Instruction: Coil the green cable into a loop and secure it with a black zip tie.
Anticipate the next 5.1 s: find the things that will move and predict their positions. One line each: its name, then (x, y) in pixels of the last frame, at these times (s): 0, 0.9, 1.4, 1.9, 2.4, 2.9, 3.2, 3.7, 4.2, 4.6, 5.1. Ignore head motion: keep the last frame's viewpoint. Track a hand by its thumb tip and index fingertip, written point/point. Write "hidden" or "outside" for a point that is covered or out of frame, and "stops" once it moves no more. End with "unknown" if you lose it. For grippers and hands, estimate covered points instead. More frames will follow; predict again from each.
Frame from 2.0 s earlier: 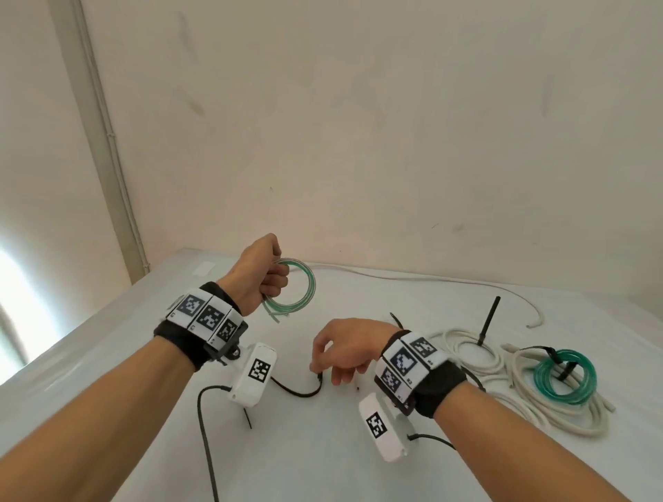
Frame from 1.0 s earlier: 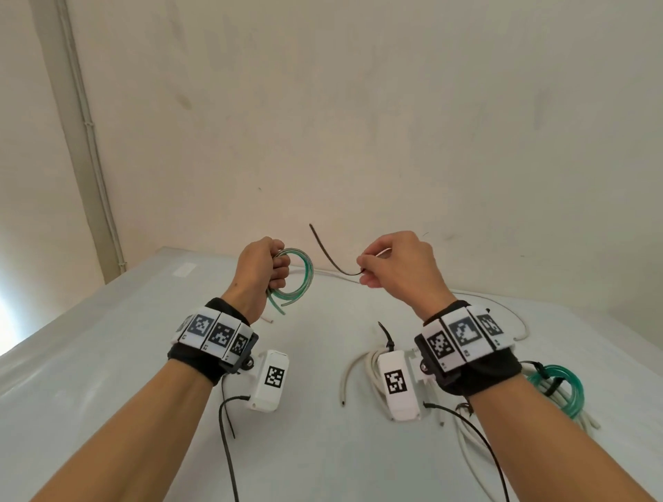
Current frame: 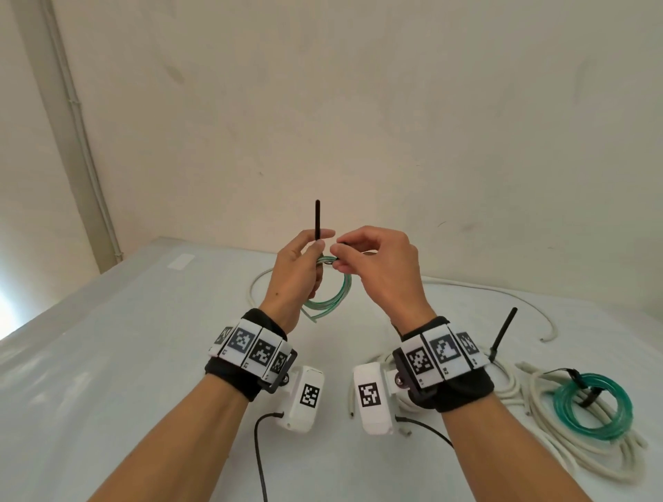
small green cable coil: (328, 287) (336, 294) (339, 302) (347, 305) (357, 306) (360, 302) (365, 289) (365, 290) (374, 307) (377, 303) (372, 306)
black zip tie: (318, 230) (335, 248) (358, 269) (365, 276) (373, 273) (377, 270) (380, 262) (375, 260) (386, 254) (381, 252) (382, 247)
left hand: (319, 244)/(335, 235) (331, 254)/(351, 222) (337, 265)/(364, 255) (349, 264)/(370, 257) (358, 262)/(379, 255) (362, 257)/(381, 258) (372, 234)/(386, 244) (378, 236)/(381, 245) (376, 265)/(384, 270) (378, 263)/(377, 265) (375, 271)/(375, 271)
right hand: (337, 246)/(339, 243) (357, 246)/(363, 245) (367, 249)/(367, 248) (369, 254)/(370, 255) (380, 249)/(377, 255) (381, 250)/(381, 251) (387, 236)/(386, 239) (386, 236)/(387, 240) (400, 219)/(396, 223) (381, 242)/(376, 244) (381, 235)/(379, 235)

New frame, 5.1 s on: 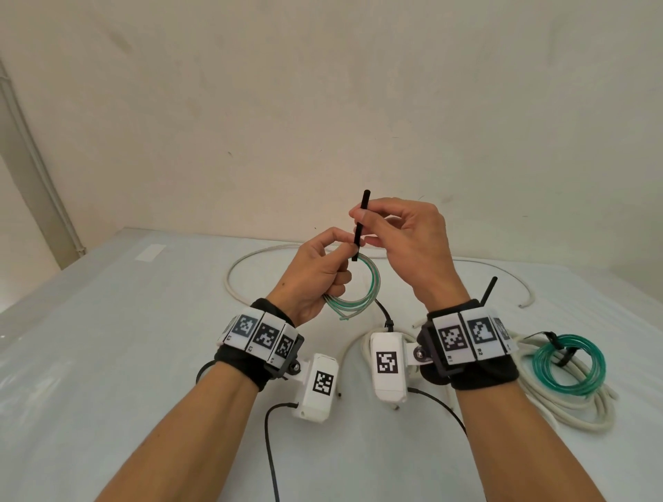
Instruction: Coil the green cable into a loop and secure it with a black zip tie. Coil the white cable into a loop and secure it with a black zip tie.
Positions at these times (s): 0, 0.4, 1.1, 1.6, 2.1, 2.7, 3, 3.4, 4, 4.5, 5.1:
small green cable coil: (354, 285) (342, 280) (338, 277) (343, 274) (355, 280) (416, 307) (459, 320) (469, 313) (452, 336) stops
black zip tie: (360, 224) (351, 222) (347, 217) (341, 229) (344, 229) (405, 252) (451, 269) (460, 268) (423, 281) stops
white cable: (461, 259) (461, 259) (461, 259) (461, 259) (461, 259) (461, 259) (461, 259) (461, 259) (461, 259) (378, 258) (335, 233)
left hand: (355, 249)/(355, 249) (352, 246)/(352, 244) (350, 245)/(346, 243) (346, 239)/(338, 240) (347, 247)/(344, 251) (380, 263)/(387, 273) (397, 287)/(401, 302) (419, 280)/(405, 291) (284, 294)/(296, 296) (259, 274)/(259, 282) (298, 227)/(297, 224)
right hand: (359, 210)/(357, 211) (354, 212)/(350, 215) (353, 209)/(347, 208) (351, 244)/(353, 236) (362, 261)/(356, 256) (410, 281)/(408, 274) (446, 299)/(443, 297) (446, 287)/(449, 287) (421, 276)/(427, 282) (363, 276)/(371, 289) (345, 243)/(348, 271)

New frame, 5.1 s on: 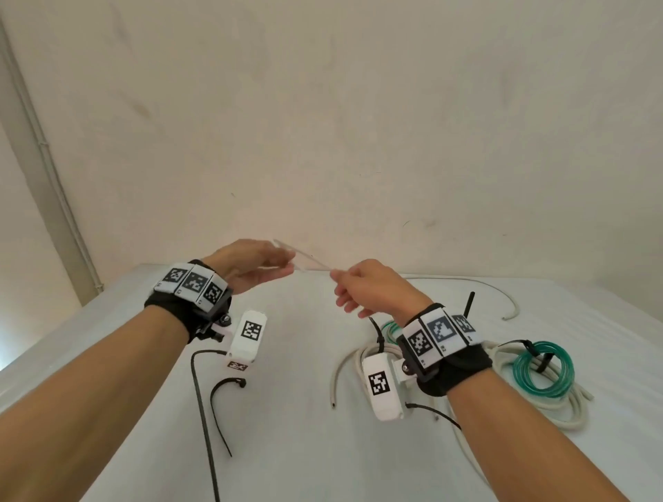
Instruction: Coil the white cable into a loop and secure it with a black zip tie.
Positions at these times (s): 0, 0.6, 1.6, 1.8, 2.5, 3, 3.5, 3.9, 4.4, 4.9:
white cable: (316, 261) (363, 239) (295, 222) (326, 192) (312, 273) (307, 253) (303, 248) (293, 253) (308, 275) (321, 290)
left hand: (293, 257)/(291, 254) (331, 305)/(331, 304) (338, 286)/(327, 295) (330, 314)/(321, 330) (262, 253)/(280, 245) (282, 231)/(286, 239) (295, 255)/(305, 260) (319, 279)/(322, 291) (306, 271)/(307, 266) (310, 241)/(313, 249)
right hand: (333, 269)/(338, 293) (373, 153)/(358, 167) (355, 173)/(342, 186) (374, 185)/(359, 184) (338, 295)/(340, 290) (335, 241)/(325, 230) (329, 242)/(322, 233) (322, 256)/(316, 252) (326, 259)/(320, 260) (318, 260)/(329, 261)

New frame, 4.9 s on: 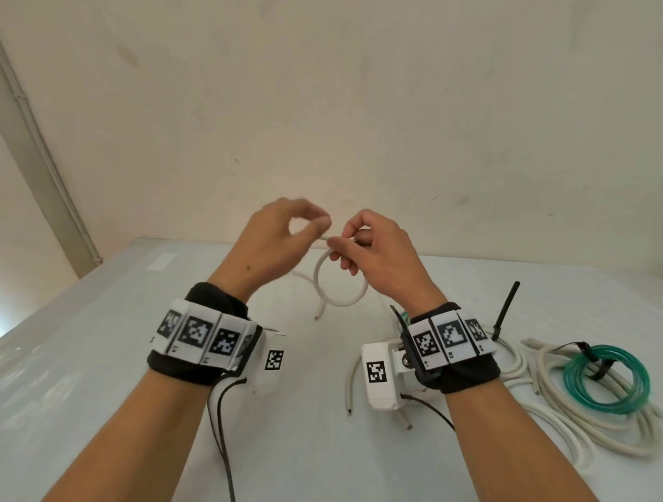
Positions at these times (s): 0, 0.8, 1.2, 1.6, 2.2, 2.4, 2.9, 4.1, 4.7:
white cable: (338, 275) (318, 265) (339, 253) (340, 271) (338, 272) (342, 273) (323, 267) (321, 244) (297, 221)
left hand: (327, 216)/(330, 225) (317, 221)/(331, 246) (326, 211)/(349, 247) (335, 256)/(350, 271) (347, 247)/(355, 267) (348, 257)/(350, 273) (317, 232)/(333, 238) (311, 200)/(298, 223) (276, 182)/(273, 206)
right hand: (335, 239)/(348, 240) (318, 235)/(334, 232) (351, 220)/(359, 229) (350, 239)/(350, 236) (348, 237)/(347, 244) (351, 239)/(347, 250) (329, 251)/(330, 266) (339, 213)/(338, 233) (320, 229)/(314, 269)

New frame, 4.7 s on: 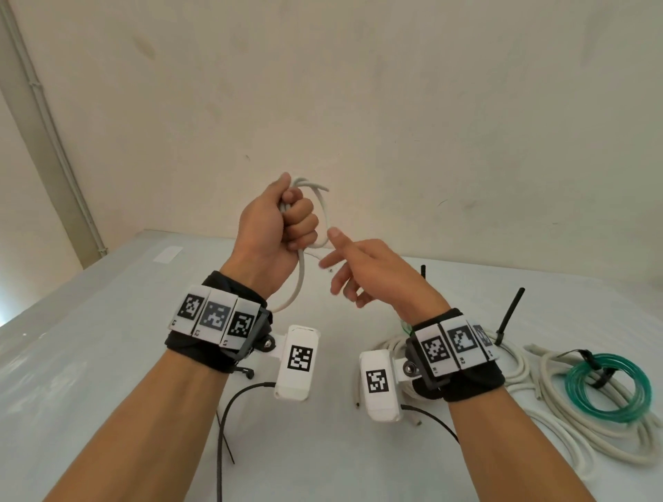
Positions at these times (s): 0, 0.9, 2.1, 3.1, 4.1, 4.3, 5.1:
white cable: (310, 218) (335, 265) (344, 270) (337, 283) (324, 262) (313, 251) (310, 210)
left hand: (290, 178)/(288, 203) (332, 227)/(315, 238) (318, 212)/(369, 263) (339, 267)/(360, 286) (320, 215)/(342, 237) (304, 208)/(332, 228) (298, 155)/(311, 181)
right hand: (331, 227)/(323, 266) (366, 241)/(359, 243) (357, 217)/(345, 217) (366, 215)/(358, 243) (327, 256)/(329, 249) (315, 262)/(321, 261) (303, 250)/(331, 292)

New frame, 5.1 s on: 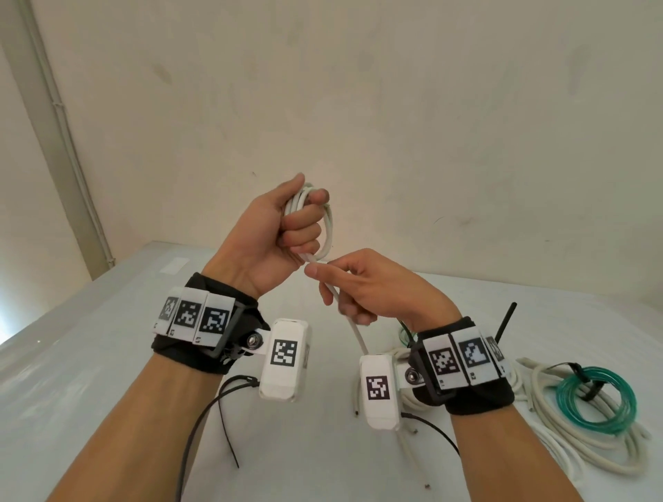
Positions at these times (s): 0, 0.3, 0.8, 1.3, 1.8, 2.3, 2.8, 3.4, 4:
white cable: (314, 228) (332, 179) (374, 149) (361, 248) (358, 259) (338, 223) (353, 218) (361, 252) (340, 290)
left hand: (304, 177)/(316, 202) (320, 126)/(311, 151) (388, 72)/(337, 87) (384, 209)/(363, 212) (359, 222)/(389, 253) (331, 188)/(331, 198) (347, 173)/(332, 197) (350, 200)/(347, 238) (357, 215)/(352, 260)
right hand: (307, 265)/(332, 304) (324, 210)/(332, 266) (391, 161)/(378, 168) (439, 173)/(442, 163) (400, 202)/(387, 205) (356, 240)/(342, 260) (357, 238)/(336, 254) (367, 264)/(352, 263) (365, 243)/(358, 231)

